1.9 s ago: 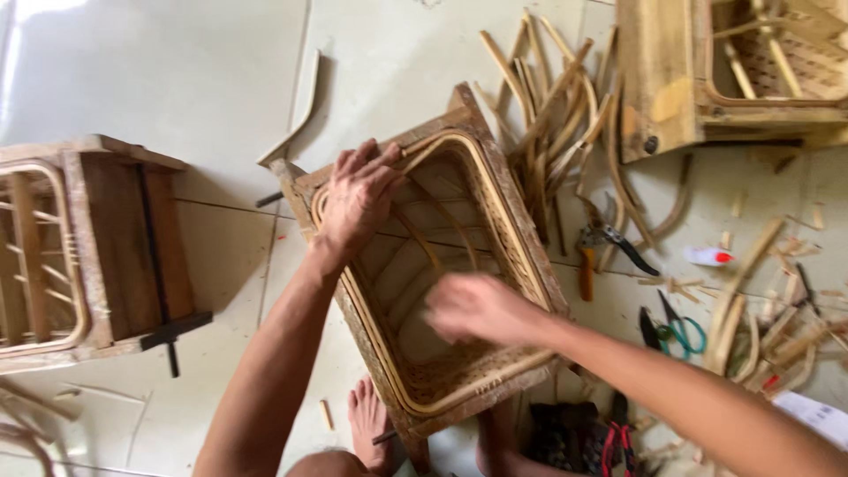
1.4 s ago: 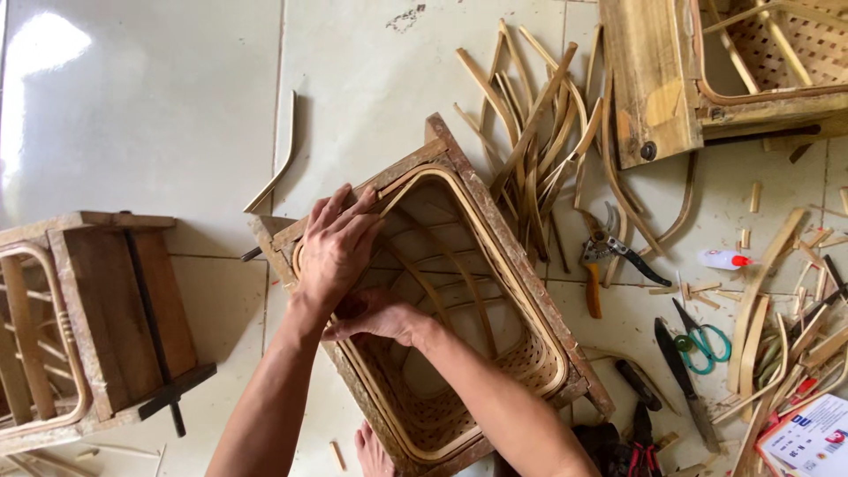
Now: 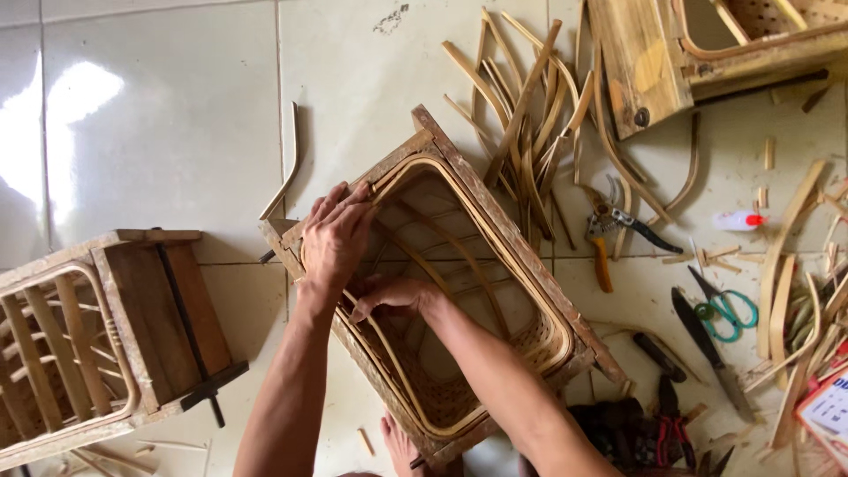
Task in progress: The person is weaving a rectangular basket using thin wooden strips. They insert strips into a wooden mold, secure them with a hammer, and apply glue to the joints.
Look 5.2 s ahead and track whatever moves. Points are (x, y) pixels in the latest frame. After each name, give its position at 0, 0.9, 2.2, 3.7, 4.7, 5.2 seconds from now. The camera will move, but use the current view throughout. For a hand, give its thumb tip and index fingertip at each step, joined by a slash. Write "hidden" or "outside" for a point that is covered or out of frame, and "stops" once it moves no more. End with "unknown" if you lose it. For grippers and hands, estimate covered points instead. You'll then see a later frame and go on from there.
wooden mold with woven basket: (435, 291) (455, 286) (454, 295) (433, 297) (426, 294) (444, 306)
thin curved bamboo strip: hidden hidden hidden (497, 250) (474, 261) (496, 277)
left hand: (372, 206)/(371, 202) (390, 205)/(383, 181) (389, 199)/(390, 184) (369, 213)/(368, 199) (365, 216)/(378, 187) (361, 236)/(388, 198)
right hand: (359, 313)/(348, 307) (508, 213)/(480, 203) (480, 211)/(458, 210) (448, 204)/(436, 174) (409, 231)/(399, 210) (420, 248)/(421, 224)

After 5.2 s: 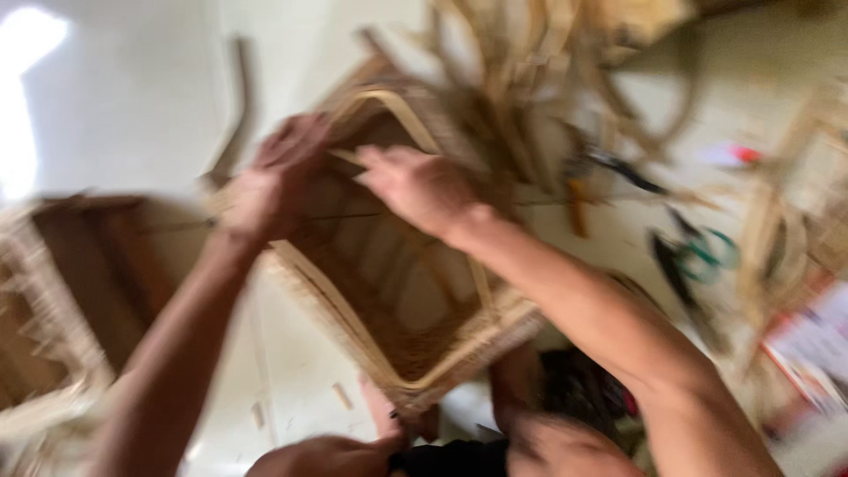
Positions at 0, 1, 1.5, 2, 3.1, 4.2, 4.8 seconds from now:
wooden mold with woven basket: (391, 245) (387, 245) (392, 253) (411, 255) (402, 246) (392, 247) (385, 254)
dark-handled hammer: hidden (606, 385) (513, 158) (272, 332) (263, 269) (321, 190) (273, 374)
thin curved bamboo strip: (444, 212) (352, 205) stops
left hand: (294, 172)/(320, 126) (246, 260)/(228, 265) (270, 271)/(233, 281) (260, 270)/(238, 278) (257, 253)/(234, 255) (274, 238)/(242, 249) (254, 237)/(241, 246)
right hand: (358, 182)/(359, 156) (625, 358)/(623, 343) (421, 305)/(392, 328) (299, 276)/(265, 304) (226, 262)/(253, 255) (256, 156)/(292, 181) (258, 384)/(259, 350)

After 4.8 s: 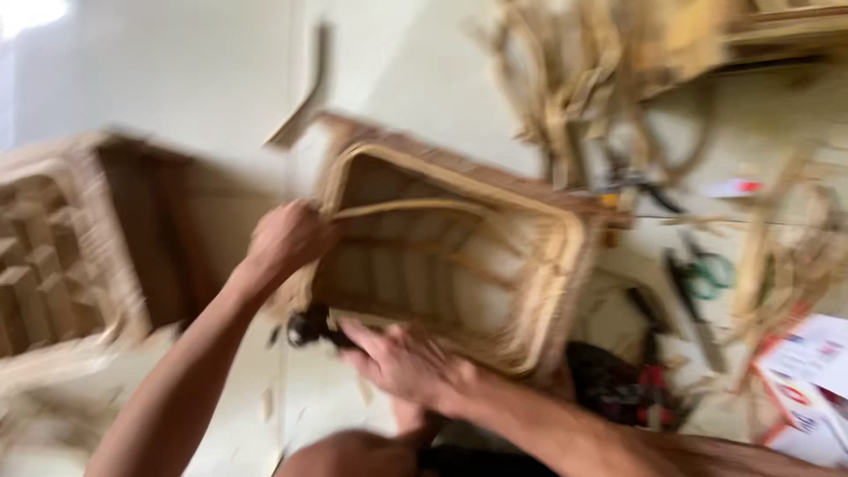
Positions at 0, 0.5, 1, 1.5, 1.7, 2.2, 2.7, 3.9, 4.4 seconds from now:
wooden mold with woven basket: (444, 258) (418, 260) (431, 275) (436, 261) (443, 271) (399, 260) (438, 270) (420, 266) (431, 261)
dark-handled hammer: (364, 351) (654, 320) (457, 199) (429, 181) (398, 193) (591, 226) (623, 332) hidden hidden
orange and black pruning shears: (625, 183) (625, 183) (625, 183) (625, 183) (625, 183) (625, 183) (625, 183) (494, 218) (507, 166)
left hand: (333, 227)/(314, 236) (340, 221)/(305, 216) (336, 224)/(307, 218) (332, 225)/(311, 219) (338, 224)/(316, 219) (307, 230)/(283, 226) (386, 256)/(363, 196) (322, 204)/(309, 183) (331, 207)/(316, 191)
right hand: (353, 358)/(349, 328) (617, 271)/(617, 262) (434, 190)/(423, 175) (386, 147)/(388, 157) (360, 180)/(367, 197) (551, 230)/(549, 230) (587, 318)/(600, 311) (504, 246)/(492, 230) (524, 199)/(508, 192)

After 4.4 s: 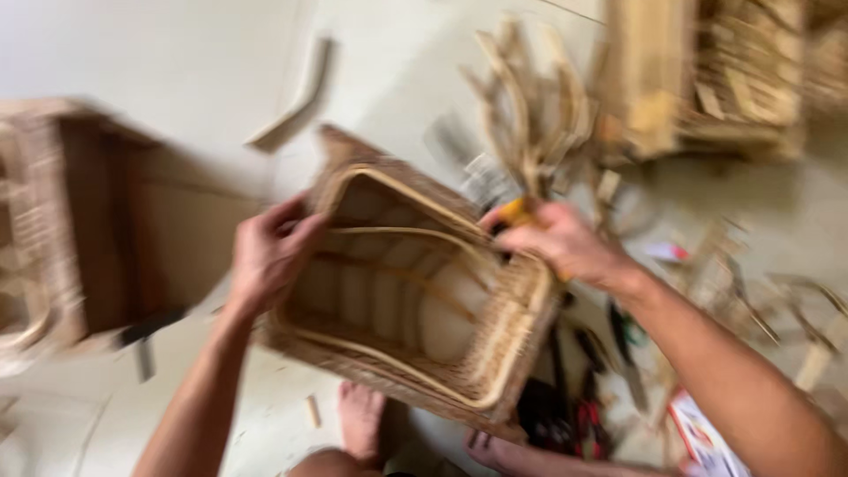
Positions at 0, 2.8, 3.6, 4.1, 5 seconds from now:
wooden mold with woven basket: (411, 285) (363, 288) (483, 279) (365, 268) (423, 268)
orange and black pruning shears: (504, 209) (580, 301) stops
red-handled pliers: (590, 417) (587, 431) (671, 431) (587, 315) (315, 325)
left hand: (321, 220)/(305, 200) (320, 320)/(321, 326) (358, 321)/(357, 339) (244, 340)/(245, 364) (285, 327)/(279, 359)
right hand: (515, 242)/(498, 231) (577, 458)/(589, 447) (575, 389)/(578, 387) (598, 346)/(574, 327) (365, 340)/(380, 331)

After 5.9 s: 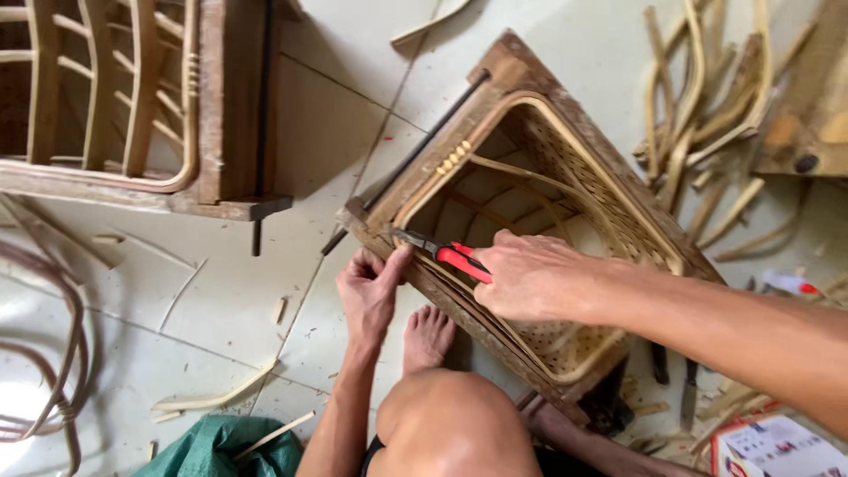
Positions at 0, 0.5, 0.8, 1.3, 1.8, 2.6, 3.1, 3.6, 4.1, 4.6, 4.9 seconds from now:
wooden mold with woven basket: (523, 232) (517, 248) (515, 251) (521, 246) (518, 249) (519, 246) (522, 244) (523, 244) (520, 242) (474, 209) (470, 197)
red-handled pliers: (450, 256) (570, 221) (561, 169) (538, 169) (564, 160) (553, 153) (483, 216) (496, 203) (470, 264) (755, 408) (681, 369)
left hand: (403, 252)/(384, 282) (450, 192)/(459, 155) (447, 189)/(450, 155) (443, 184)/(455, 153) (450, 177)/(453, 154) (448, 174)/(452, 150) (412, 191)/(378, 135) (410, 195)/(388, 159) (429, 191)/(417, 162) (374, 185)/(347, 192) (366, 190)/(340, 194)
right hand: (491, 291)/(495, 273) (583, 267)/(555, 251) (562, 220)/(544, 215) (542, 209)/(561, 223) (556, 206)/(535, 200) (539, 212)/(541, 218) (478, 253)/(482, 257) (483, 240)/(495, 254) (468, 300)/(483, 294) (695, 409)/(730, 413) (639, 383)/(665, 387)

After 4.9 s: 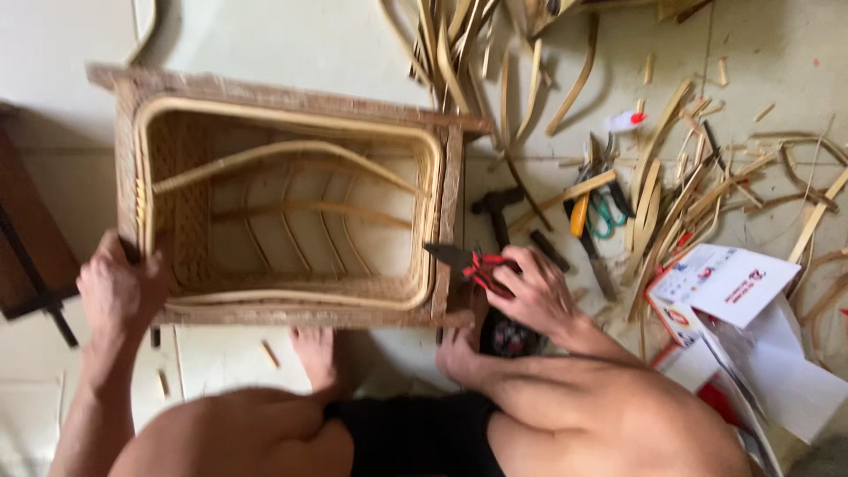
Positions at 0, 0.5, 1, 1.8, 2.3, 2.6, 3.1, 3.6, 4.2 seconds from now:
wooden mold with woven basket: (289, 205) (287, 235) (300, 243) (293, 217) (292, 228) (276, 236) (302, 239) (322, 257) (323, 237)
curved bamboo strip: hidden hidden hidden (261, 167) (280, 181) (303, 194) (324, 220) (308, 199) (308, 199)
left hand: (161, 259)/(137, 276) (166, 246)/(141, 277) (169, 244)/(136, 239) (162, 231)/(119, 211) (157, 226)/(126, 205) (160, 214)/(141, 179) (162, 220)/(173, 191) (181, 254)/(141, 240) (186, 264)/(140, 243)
right hand: (490, 290)/(506, 282) (478, 283)/(489, 262) (496, 112)/(502, 111) (155, 157)/(124, 140) (180, 183)/(155, 169) (209, 199)/(193, 189) (209, 210)/(197, 204) outside (363, 2)/outside

